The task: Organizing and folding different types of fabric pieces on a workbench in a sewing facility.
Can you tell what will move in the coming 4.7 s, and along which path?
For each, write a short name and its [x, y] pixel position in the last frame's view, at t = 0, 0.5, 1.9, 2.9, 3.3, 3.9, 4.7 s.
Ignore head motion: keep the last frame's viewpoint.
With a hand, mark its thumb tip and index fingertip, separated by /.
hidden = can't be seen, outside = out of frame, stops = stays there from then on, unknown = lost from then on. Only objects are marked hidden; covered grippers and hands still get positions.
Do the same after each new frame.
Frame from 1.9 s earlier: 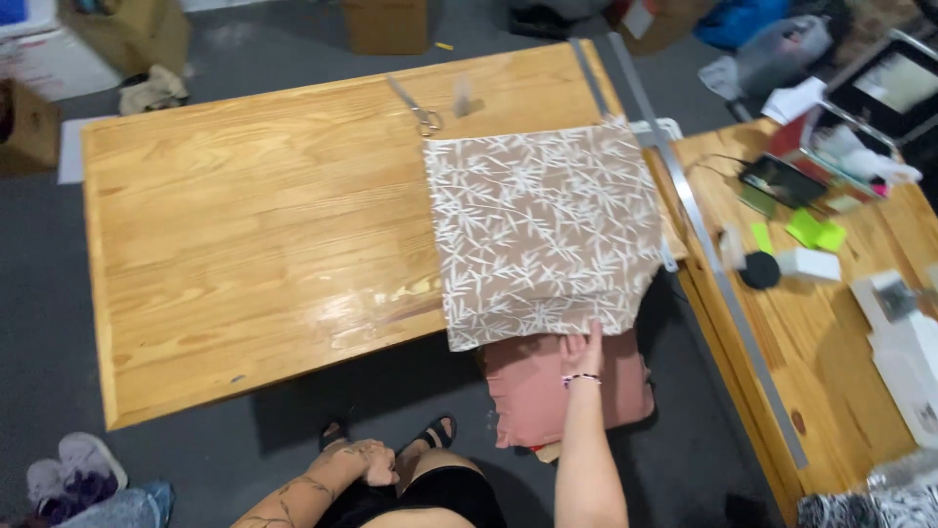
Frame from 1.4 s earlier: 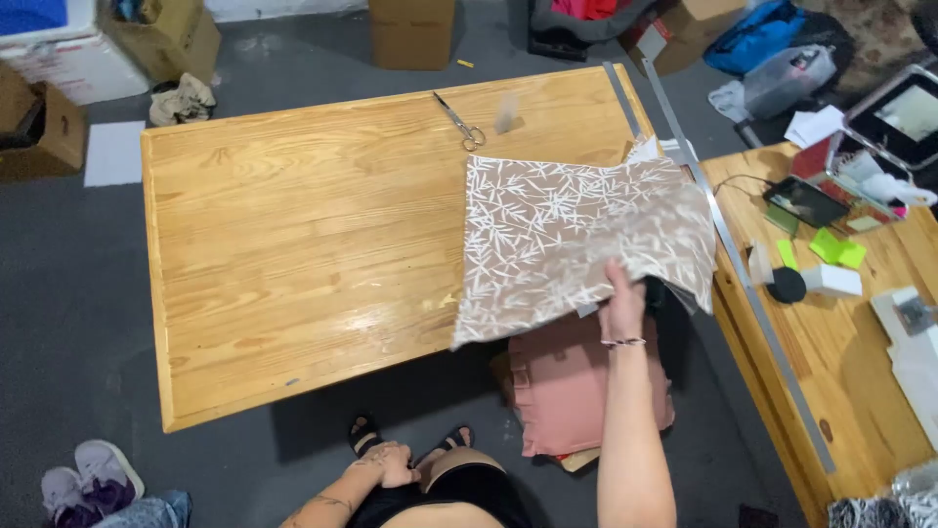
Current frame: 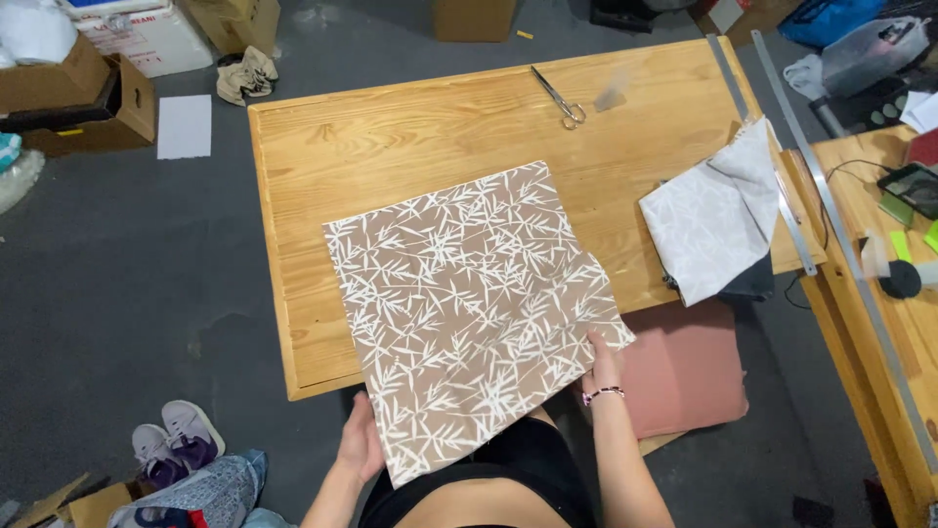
tan bamboo-print fabric square: [466, 315] [452, 270] [451, 266] [456, 265] [461, 262] stops
left hand: [367, 403]/[402, 388] [355, 326]/[332, 309] [512, 156]/[513, 164] [452, 174]/[455, 173] [460, 171]/[461, 170] [397, 171]/[392, 177] [402, 178]/[403, 175]
right hand: [586, 335]/[595, 331] [595, 322]/[600, 323] [527, 160]/[527, 159] [461, 171]/[465, 166] [466, 166]/[470, 165] [498, 169]/[498, 171] [422, 174]/[421, 175]

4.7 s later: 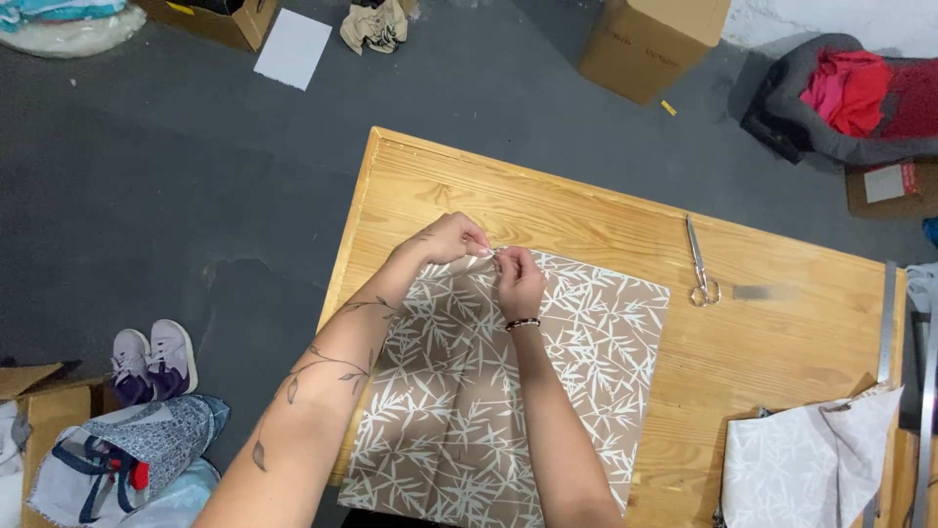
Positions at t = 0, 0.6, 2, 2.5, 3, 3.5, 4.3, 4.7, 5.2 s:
tan bamboo-print fabric square: [516, 393] [508, 388] [519, 349] [508, 350] [524, 347] [519, 350] [520, 349] [523, 347] [525, 356]
left hand: [486, 252]/[488, 245] [422, 266]/[415, 256] [400, 329]/[395, 321] [403, 353]/[400, 343] [406, 321]/[400, 310] [378, 390]/[372, 380] [387, 389]/[387, 377] [390, 389]/[390, 376] [409, 402]/[404, 375]
right hand: [508, 254]/[506, 255] [444, 256]/[446, 253] [406, 308]/[407, 303] [401, 342]/[405, 340] [454, 293]/[451, 296] [453, 339]/[455, 339] [392, 385]/[396, 383] [394, 377]/[401, 375] [413, 378]/[411, 376]

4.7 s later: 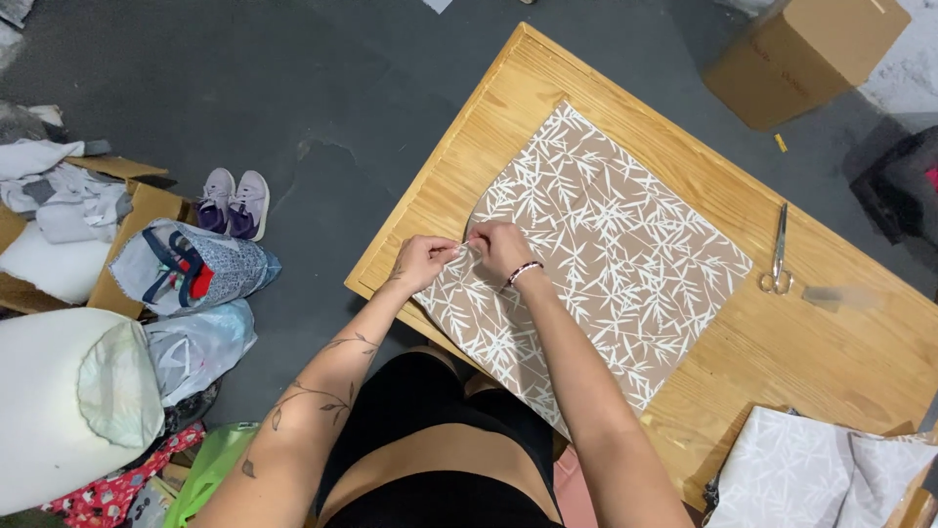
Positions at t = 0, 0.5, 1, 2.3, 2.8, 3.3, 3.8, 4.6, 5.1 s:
tan bamboo-print fabric square: [583, 276] [585, 279] [584, 276] [583, 272] [576, 262] [551, 250] [556, 248] [557, 245] [579, 262]
left hand: [456, 253]/[459, 245] [475, 261]/[486, 231] [463, 272]/[458, 272] [436, 300]/[428, 291] [443, 299]/[435, 287] [462, 341]/[472, 315] [480, 342]/[477, 334] [475, 343]/[478, 337] [548, 306]/[556, 302]
right hand: [466, 242]/[472, 245] [479, 253]/[478, 252] [456, 280]/[454, 271] [443, 304]/[444, 294] [466, 310]/[468, 297] [557, 324]/[553, 325] [588, 347]/[587, 344] [591, 358]/[593, 350] [640, 383]/[645, 379]

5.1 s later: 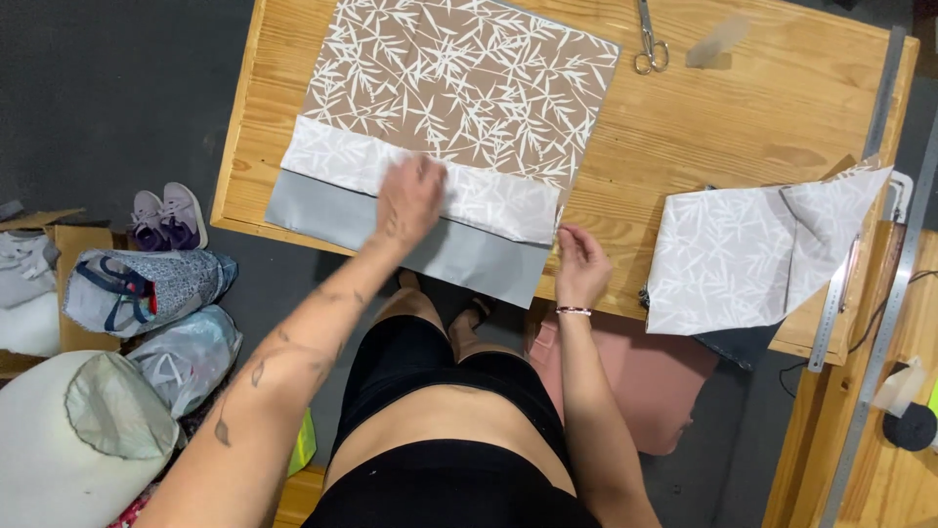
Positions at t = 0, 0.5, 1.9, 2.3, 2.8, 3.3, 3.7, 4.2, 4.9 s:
grey fabric square: [432, 252] [414, 238] [428, 249] [421, 247] [424, 246] [394, 235] stops
left hand: [440, 191]/[442, 183] [460, 278]/[459, 283] [306, 222]/[320, 231] [327, 225]/[333, 229] [320, 226]/[311, 223] [417, 199]/[412, 195] [471, 180]/[469, 181] [577, 166]/[566, 175] [502, 217]/[500, 183]
right hand: [559, 233]/[563, 227] [478, 282]/[479, 276] [351, 227]/[358, 215] [341, 228]/[349, 221] [367, 236]/[375, 230] [413, 202]/[416, 196] [465, 192]/[466, 181] [665, 111]/[659, 108] [701, 70]/[694, 62]

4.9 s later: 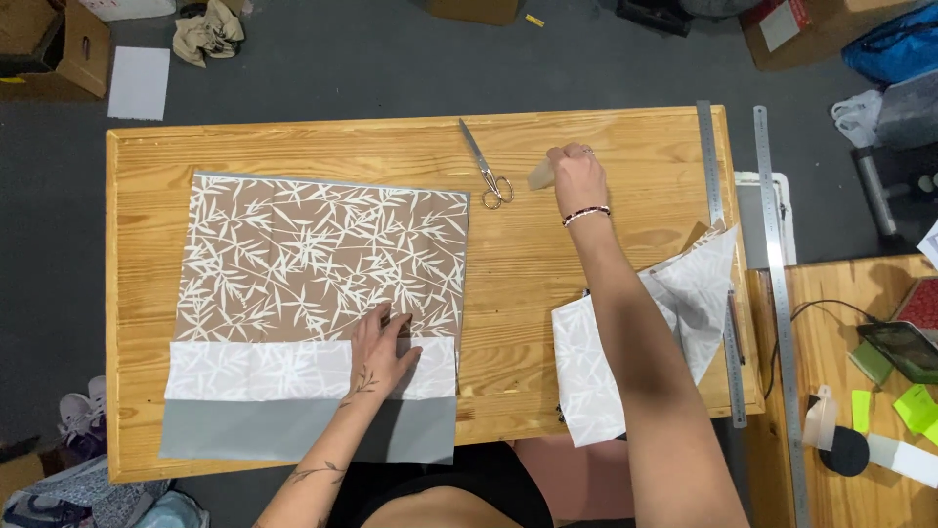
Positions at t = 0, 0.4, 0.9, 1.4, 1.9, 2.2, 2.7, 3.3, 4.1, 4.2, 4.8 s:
tan bamboo-print fabric square: [322, 308] [322, 308] [333, 312] [329, 321] [345, 298] [343, 309] [401, 354] [334, 299] [308, 317] stops
tan bamboo-print fabric with folded white flap: [652, 330] [652, 330] [652, 330] [652, 330] [652, 330] [652, 330] [652, 330] [652, 330] [554, 318] [487, 309] [447, 339]
left hand: [418, 349]/[407, 316] [407, 357]/[395, 324] [396, 469]/[389, 446] [292, 394]/[276, 381] [244, 292]/[212, 284] [279, 295]/[268, 281] [371, 358]/[372, 330] [238, 286]/[221, 281] [434, 413]/[437, 343] [444, 405]/[448, 329] [389, 346]/[372, 308]
right hand: [557, 165]/[550, 159] [553, 165]/[553, 159] [438, 302]/[447, 288] [444, 323]/[467, 289] [474, 287]/[498, 277] [484, 301]/[492, 298] [528, 307]/[536, 304] [482, 283]/[488, 280] [550, 316]/[564, 310] [472, 314]/[502, 294] [388, 381]/[408, 368]

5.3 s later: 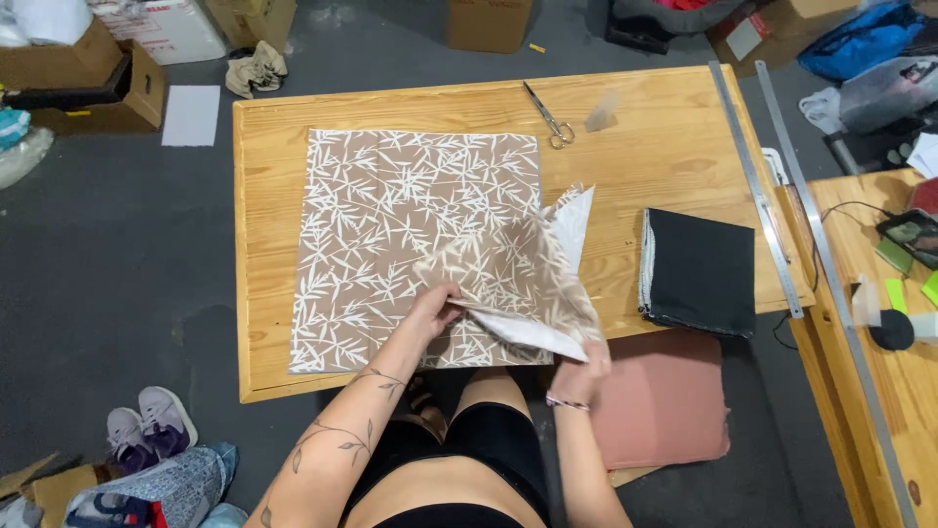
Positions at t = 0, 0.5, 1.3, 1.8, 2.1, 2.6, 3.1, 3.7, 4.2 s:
tan bamboo-print fabric with folded white flap: [525, 279] [543, 279] [466, 234] [434, 269] [434, 264] [440, 234] [432, 189] [427, 175] [427, 172]
left hand: [463, 297]/[457, 293] [511, 272]/[482, 249] [349, 229]/[352, 234] [327, 284]/[309, 284] [338, 277]/[306, 227] [333, 196]/[336, 205] [315, 171]/[318, 180] [315, 156]/[314, 166] [323, 134]/[321, 133]
right hand: [583, 338]/[592, 325] [600, 281]/[614, 260] [596, 243]/[599, 248] [533, 271]/[547, 272] [530, 258]/[547, 252] [538, 227]/[547, 221] [536, 207]/[543, 208] [532, 198]/[539, 203] [526, 171]/[540, 169]

